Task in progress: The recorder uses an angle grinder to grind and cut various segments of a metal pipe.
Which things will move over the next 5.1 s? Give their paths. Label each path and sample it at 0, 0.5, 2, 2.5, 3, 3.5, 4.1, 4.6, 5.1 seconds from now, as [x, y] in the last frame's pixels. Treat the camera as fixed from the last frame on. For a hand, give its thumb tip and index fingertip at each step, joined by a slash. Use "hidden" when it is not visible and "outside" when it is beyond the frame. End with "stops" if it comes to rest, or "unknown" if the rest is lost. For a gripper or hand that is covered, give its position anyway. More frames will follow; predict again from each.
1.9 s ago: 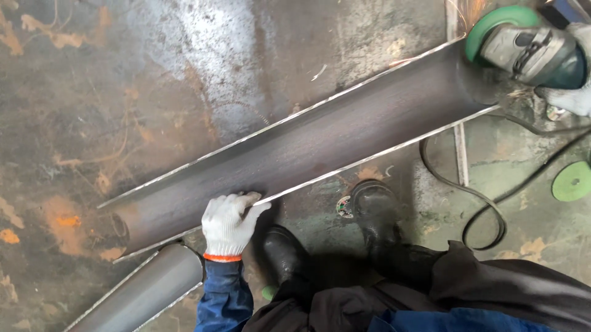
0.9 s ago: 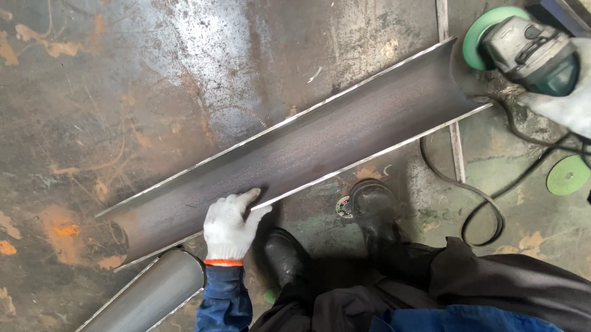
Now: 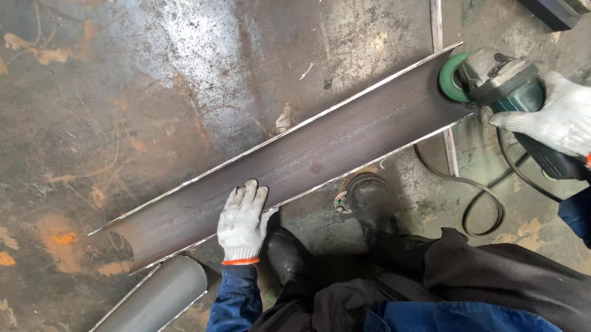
angle grinder with green disc: [513, 92] [523, 91] hidden [400, 98] [264, 152] [185, 196] [116, 227] [168, 200] [279, 161]
long steel half-pipe: [286, 164] [286, 165] [291, 163] [310, 148] [290, 156] [281, 166] [286, 151] [287, 155] [298, 171]
left hand: [274, 210]/[262, 188] [273, 210]/[262, 188] [273, 208]/[262, 196] [270, 201]/[257, 195] [272, 206]/[257, 198] [281, 209]/[268, 204] [286, 205]/[274, 201] [277, 212]/[266, 209] [257, 219]/[244, 212]
right hand: [494, 123]/[519, 101] [504, 125]/[536, 95] unknown

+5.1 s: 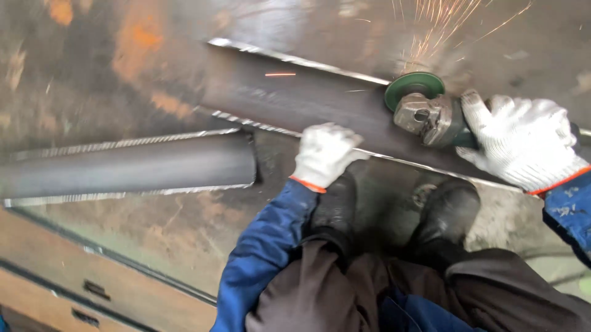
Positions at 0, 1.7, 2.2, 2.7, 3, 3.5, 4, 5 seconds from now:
angle grinder with green disc: [441, 120] outside [583, 212] [558, 227] [563, 209] [553, 214] [563, 211] [536, 200]
long steel half-pipe: [420, 143] [431, 127] [413, 121] [432, 121] [428, 117] [428, 120] [431, 116] [436, 112]
left hand: [367, 159]/[356, 145] [380, 128]/[380, 85] [383, 90]/[376, 60] [412, 82]/[405, 66] [400, 82]/[408, 62] [398, 88]/[413, 64] [398, 85]/[416, 62] [397, 84]/[418, 60]
right hand: [461, 152]/[478, 100] outside unknown

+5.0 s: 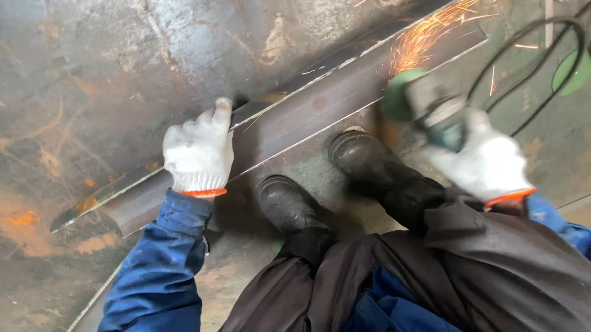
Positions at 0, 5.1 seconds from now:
angle grinder with green disc: [441, 118] [297, 92]
long steel half-pipe: [291, 115] [295, 130]
left hand: [229, 132]/[222, 103] [237, 172]/[233, 157]
right hand: [430, 149]/[471, 116] [326, 116]/[313, 68]

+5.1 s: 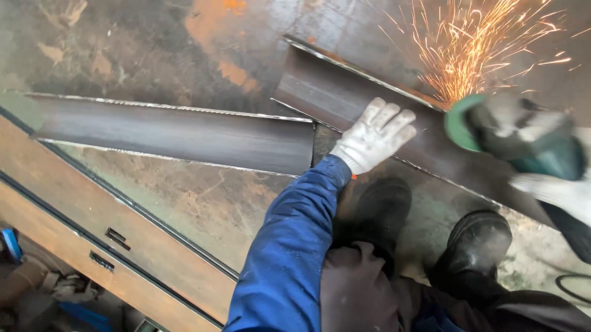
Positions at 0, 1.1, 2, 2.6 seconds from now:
angle grinder with green disc: [531, 138] [500, 142] outside outside
long steel half-pipe: [452, 157] [457, 153] [450, 146] [468, 134]
left hand: [396, 139]/[410, 127] [380, 134]/[397, 121] [375, 134]/[397, 119] [386, 142]/[398, 123]
right hand: [539, 173]/[565, 137] [486, 186]/[533, 134] outside outside

